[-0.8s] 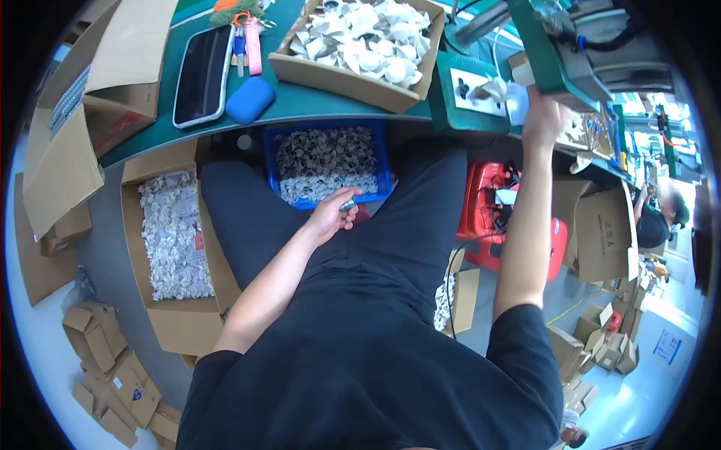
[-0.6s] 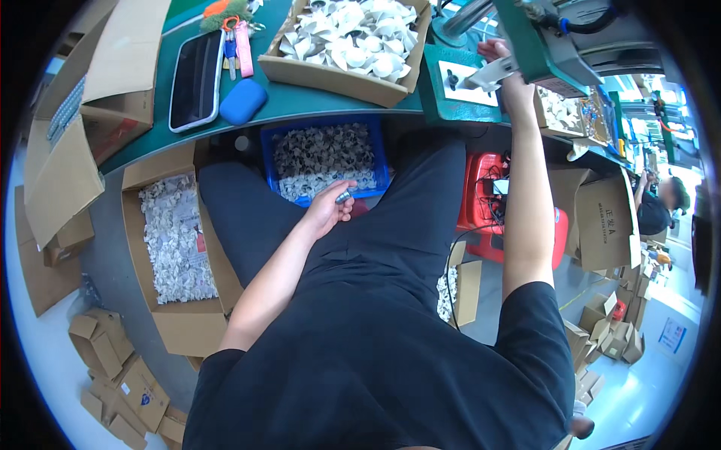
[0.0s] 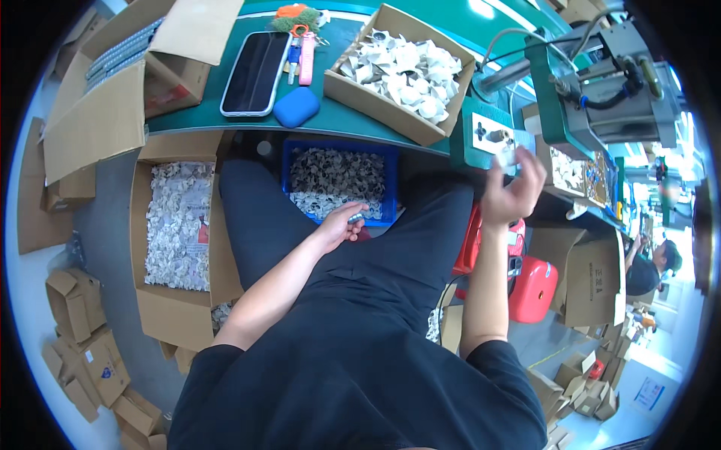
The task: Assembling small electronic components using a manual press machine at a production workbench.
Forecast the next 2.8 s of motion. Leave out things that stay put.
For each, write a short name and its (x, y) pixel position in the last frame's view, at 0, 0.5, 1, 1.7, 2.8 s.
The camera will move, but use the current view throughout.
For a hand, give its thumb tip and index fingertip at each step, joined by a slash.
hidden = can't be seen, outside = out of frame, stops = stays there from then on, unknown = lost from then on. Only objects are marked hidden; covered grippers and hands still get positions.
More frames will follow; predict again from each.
stack of small metal rings: (355, 218) (378, 214) (396, 218) (397, 224) (377, 222)
left hand: (360, 205)/(368, 209) (374, 198)/(383, 187) (390, 202)/(400, 188) (391, 207)/(400, 194) (374, 195)/(404, 202)
right hand: (503, 149)/(527, 141) (388, 221)/(388, 203) (410, 216)/(412, 202) (399, 231)/(393, 219) (505, 140)/(510, 129)

